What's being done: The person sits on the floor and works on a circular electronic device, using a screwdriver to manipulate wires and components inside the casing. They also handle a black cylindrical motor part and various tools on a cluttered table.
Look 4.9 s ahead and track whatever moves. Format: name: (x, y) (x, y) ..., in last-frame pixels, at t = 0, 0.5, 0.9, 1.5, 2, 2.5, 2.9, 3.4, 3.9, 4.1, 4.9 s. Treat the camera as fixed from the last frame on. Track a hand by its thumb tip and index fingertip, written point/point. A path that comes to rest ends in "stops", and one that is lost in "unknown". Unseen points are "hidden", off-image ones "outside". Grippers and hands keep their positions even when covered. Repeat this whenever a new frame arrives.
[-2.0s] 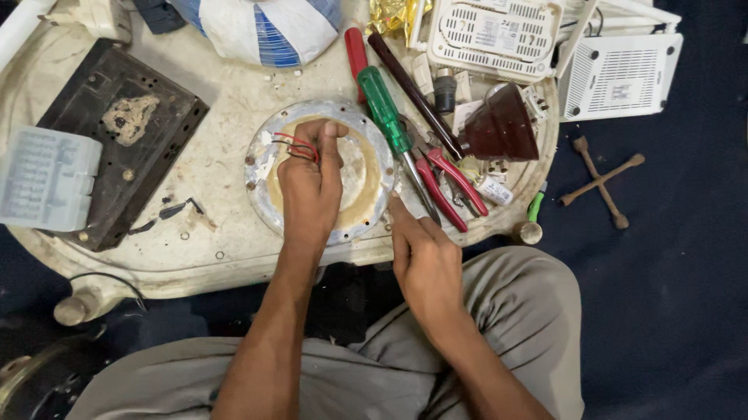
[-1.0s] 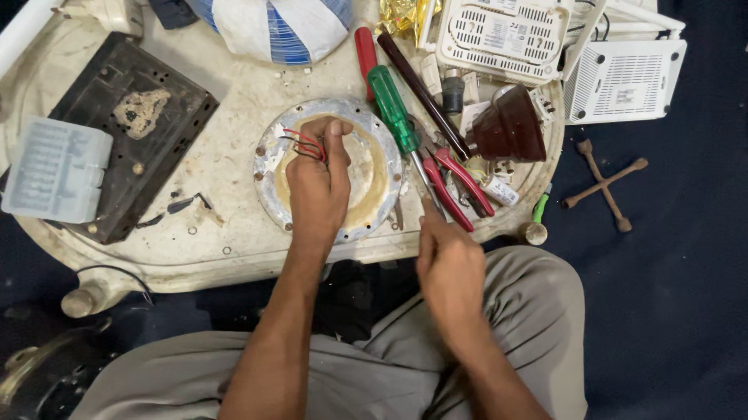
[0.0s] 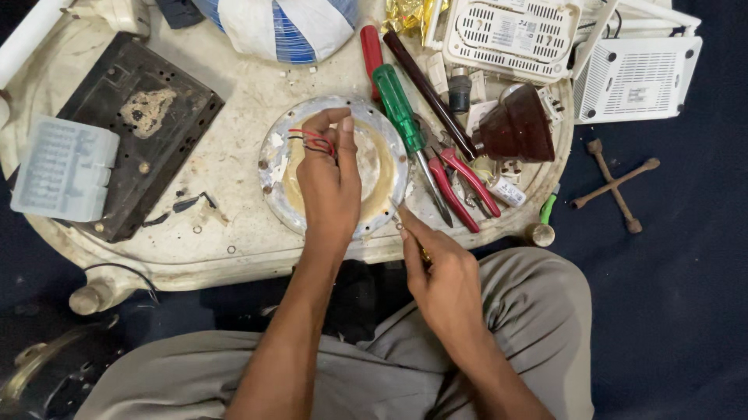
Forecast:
small yellow-handled screwdriver: (418, 245) (419, 249) (416, 249) (419, 236) (418, 240) (413, 238) (414, 235) (419, 231) (423, 221) (428, 213) hidden
left hand: (347, 127)/(343, 117) (345, 131)/(336, 108) (342, 169)/(338, 148) (347, 159)/(337, 145) (343, 132)/(353, 128) (339, 134)/(350, 136) (339, 135)/(350, 135) (339, 135)/(350, 137) (337, 136)/(346, 137) (339, 127)/(346, 127) (337, 134)/(345, 136)
right hand: (407, 237)/(405, 208) (404, 240)/(405, 213) (402, 246)/(402, 217) (408, 233)/(409, 204) (409, 236)/(409, 209) (405, 232)/(406, 204) (407, 224)/(408, 198) (409, 220)/(411, 197) (413, 225)/(414, 206) (410, 200)/(410, 180) (409, 221)/(411, 195)

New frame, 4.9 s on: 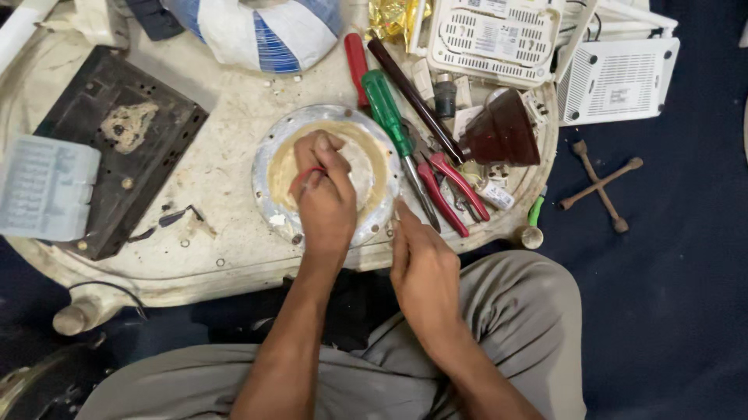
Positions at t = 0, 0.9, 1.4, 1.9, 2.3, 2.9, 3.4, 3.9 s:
left hand: (327, 142)/(335, 143) (334, 139)/(342, 144) (336, 140)/(346, 146) (338, 138)/(348, 145) (340, 139)/(350, 147) (339, 139)/(347, 145) (340, 141)/(346, 143) (332, 140)/(341, 140)
right hand: (400, 228)/(402, 201) (403, 233)/(401, 198) (411, 219)/(405, 182) (407, 221)/(401, 184) (410, 224)/(406, 190) (406, 228)/(405, 199) stops

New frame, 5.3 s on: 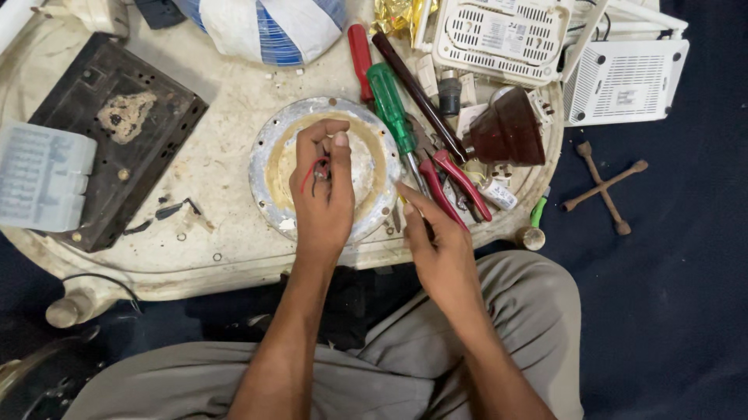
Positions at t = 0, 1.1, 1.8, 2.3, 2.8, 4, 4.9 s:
small yellow-handled screwdriver: (420, 218) (417, 220) (418, 224) (417, 219) (416, 219) (415, 230) (418, 234)
left hand: (340, 137)/(346, 128) (348, 135)/(347, 127) (341, 176)/(343, 155) (341, 172)/(337, 144) (339, 162)/(334, 144) (340, 155)/(333, 149) (345, 153)/(334, 153)

